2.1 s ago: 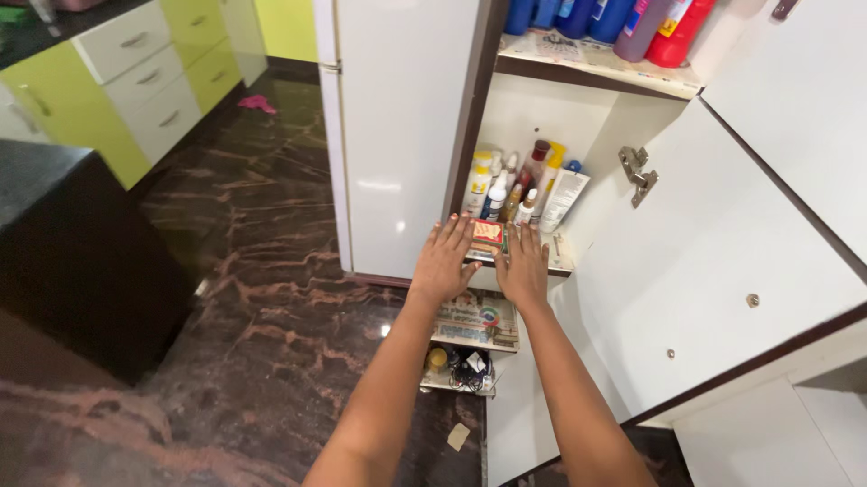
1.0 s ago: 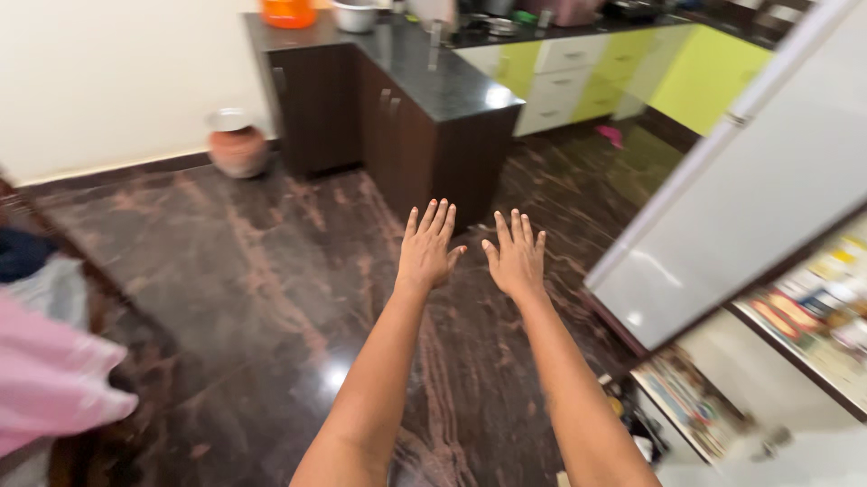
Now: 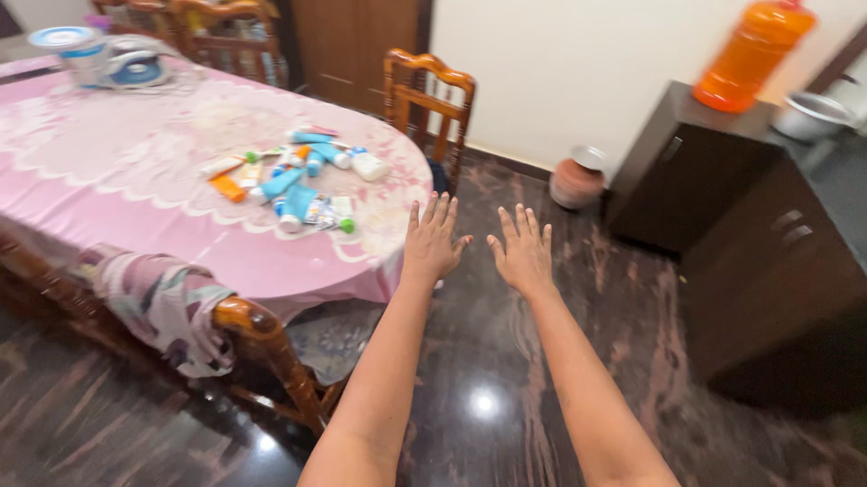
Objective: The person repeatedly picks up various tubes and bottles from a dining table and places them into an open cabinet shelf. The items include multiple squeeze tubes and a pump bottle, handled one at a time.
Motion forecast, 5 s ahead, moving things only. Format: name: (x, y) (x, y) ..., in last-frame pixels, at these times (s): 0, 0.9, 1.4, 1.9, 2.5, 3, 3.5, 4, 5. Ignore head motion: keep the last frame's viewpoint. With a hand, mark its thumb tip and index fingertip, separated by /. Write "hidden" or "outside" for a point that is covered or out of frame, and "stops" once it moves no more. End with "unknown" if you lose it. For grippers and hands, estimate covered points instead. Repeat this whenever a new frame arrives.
white pump bottle with blue collar: (367, 166) (367, 166) (367, 166) (367, 166) (369, 177) (372, 183) (381, 157) (425, 160) (736, 343)
left hand: (470, 238)/(452, 198) (345, 190)/(320, 165) (329, 171)/(306, 152) (354, 181)/(339, 172) (365, 185)/(356, 185) (366, 187)/(358, 183) (378, 165)/(370, 156) (420, 164)/(415, 151) (720, 339)/(732, 319)
right hand: (490, 240)/(503, 209) (380, 182)/(385, 161) (368, 169)/(372, 152) (373, 177)/(380, 168) (373, 187)/(386, 170) (377, 190)/(382, 183) (386, 171)/(390, 157) (431, 178)/(439, 166) (729, 362)/(758, 357)

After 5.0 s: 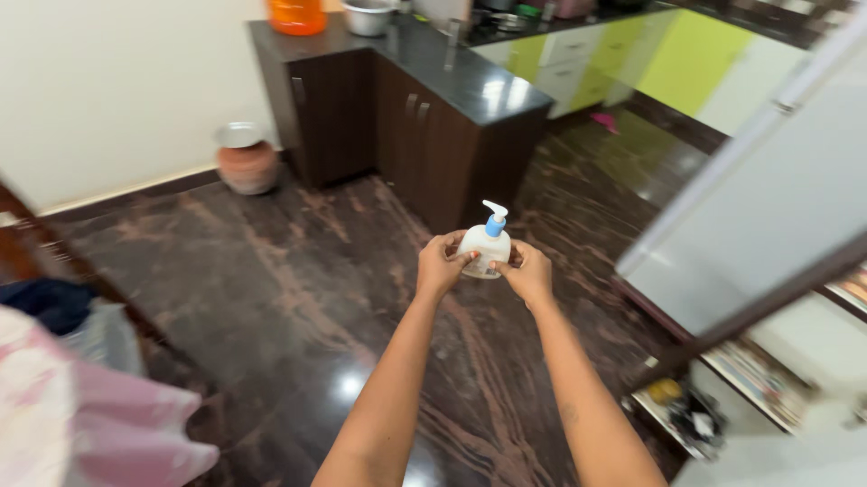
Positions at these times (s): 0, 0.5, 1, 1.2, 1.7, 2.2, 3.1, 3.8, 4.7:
white pump bottle with blue collar: (485, 249) (644, 270) (759, 289) (807, 290) outside outside outside outside outside
left hand: (475, 255)/(468, 232) (633, 273)/(629, 252) (748, 287)/(742, 263) (794, 290)/(791, 269) (866, 306)/(865, 283) (850, 285)/(849, 260) (850, 289)/(854, 260) (863, 300)/outside (708, 242)/(701, 197)
right hand: (491, 264)/(500, 243) (648, 289)/(663, 271) (754, 304)/(793, 291) (778, 304)/(847, 292) (856, 308)/outside outside outside outside (718, 250)/(756, 227)

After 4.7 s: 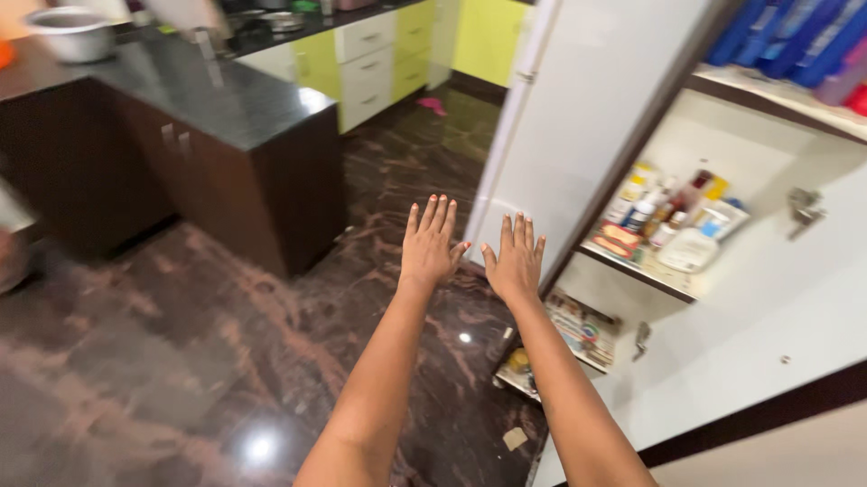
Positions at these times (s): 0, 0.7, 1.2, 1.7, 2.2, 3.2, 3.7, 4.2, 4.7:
left hand: (468, 243)/(450, 200) (171, 357)/(99, 330) outside outside unknown
right hand: (484, 246)/(509, 215) (210, 328)/(218, 279) outside outside outside outside outside outside outside

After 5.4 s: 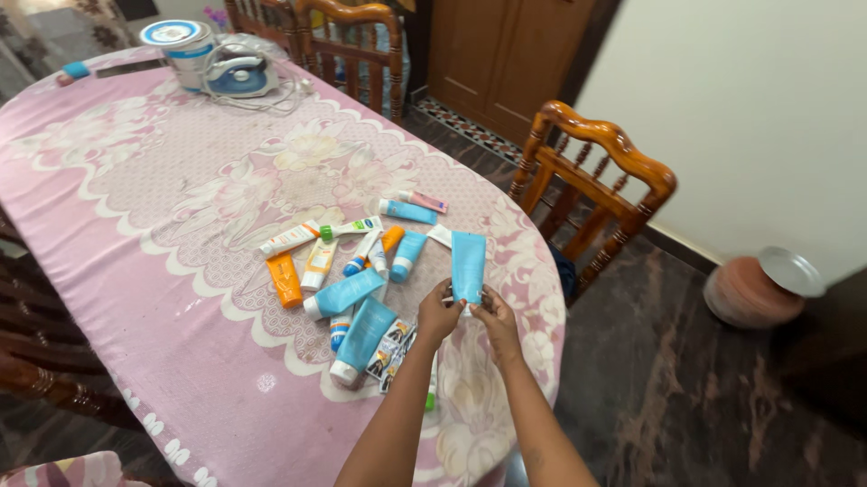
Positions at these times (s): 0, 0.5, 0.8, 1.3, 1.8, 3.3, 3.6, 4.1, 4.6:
light blue tube with white cap: (467, 269) (566, 323) (706, 444) outside outside hidden hidden hidden hidden
left hand: (465, 301)/(451, 279) (548, 357)/(541, 323) (669, 473)/(669, 430) outside outside unknown
right hand: (472, 305)/(480, 285) (556, 369)/(576, 344) outside/(709, 469) outside outside unknown

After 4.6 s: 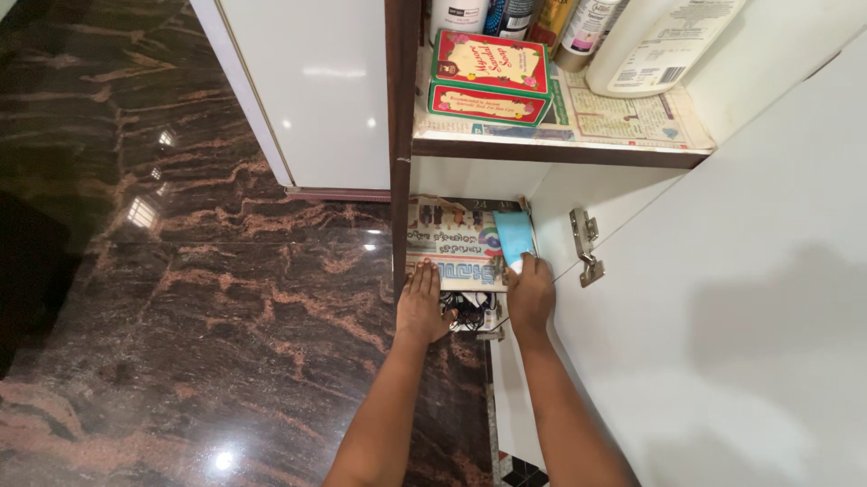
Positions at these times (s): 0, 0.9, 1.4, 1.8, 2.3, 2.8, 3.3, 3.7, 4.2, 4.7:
light blue tube with white cap: (515, 238) (535, 259) (535, 259) (535, 259) (535, 259) hidden hidden hidden hidden hidden
left hand: (455, 312)/(432, 264) (478, 322)/(460, 258) (412, 413)/(356, 320) outside unknown
right hand: (509, 272)/(523, 255) (506, 309)/(538, 267) (460, 400)/(502, 322) outside unknown

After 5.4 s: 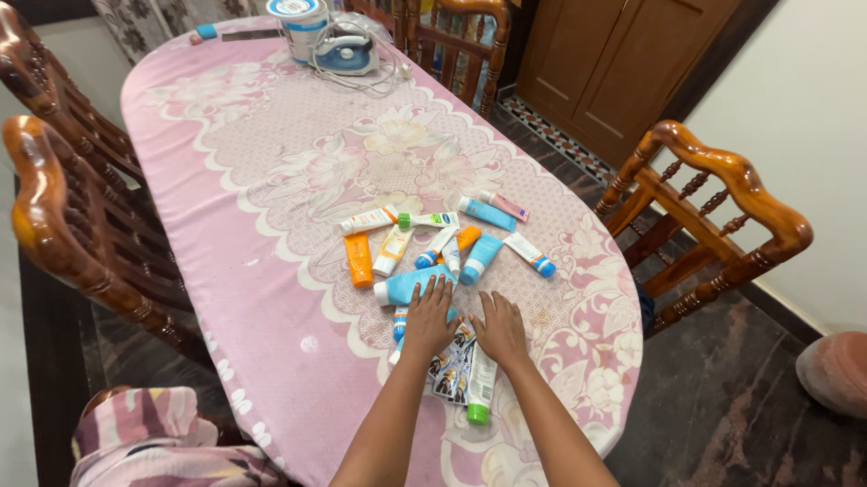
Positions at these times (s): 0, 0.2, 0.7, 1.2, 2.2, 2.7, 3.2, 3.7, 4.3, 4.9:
small light blue tube with white band and blue cap: (480, 258) (480, 258) (484, 254) (488, 281) (505, 274) (562, 313) outside outside hidden hidden
left hand: (461, 317)/(448, 279) (461, 317)/(450, 279) (458, 315)/(449, 279) (474, 310)/(470, 278) (500, 307)/(488, 283) (548, 345)/(542, 313) outside/(681, 457) outside unknown
right hand: (472, 317)/(484, 292) (467, 308)/(480, 283) (465, 285)/(473, 268) (499, 296)/(510, 287) (505, 313)/(517, 292) (550, 356)/(570, 332) outside outside unknown

